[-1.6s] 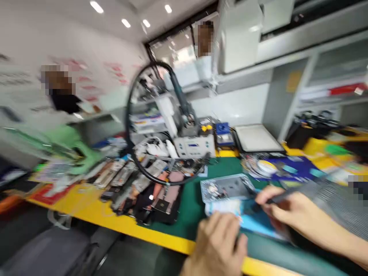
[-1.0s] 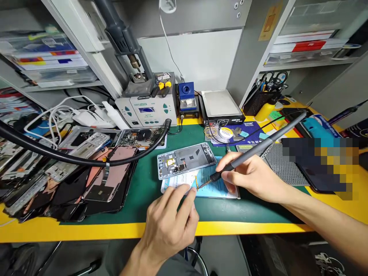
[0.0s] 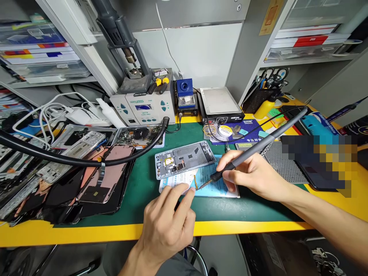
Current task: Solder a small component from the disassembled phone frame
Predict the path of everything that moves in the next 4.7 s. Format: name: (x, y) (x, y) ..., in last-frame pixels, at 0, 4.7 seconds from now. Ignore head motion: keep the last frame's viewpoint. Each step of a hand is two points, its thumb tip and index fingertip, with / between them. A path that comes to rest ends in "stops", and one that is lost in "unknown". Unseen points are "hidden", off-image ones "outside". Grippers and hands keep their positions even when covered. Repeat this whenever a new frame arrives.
gray soldering iron: (248, 153) (286, 145)
left hand: (182, 202)/(194, 191) (200, 183)/(193, 175)
right hand: (221, 176)/(219, 172) (261, 139)/(255, 150)

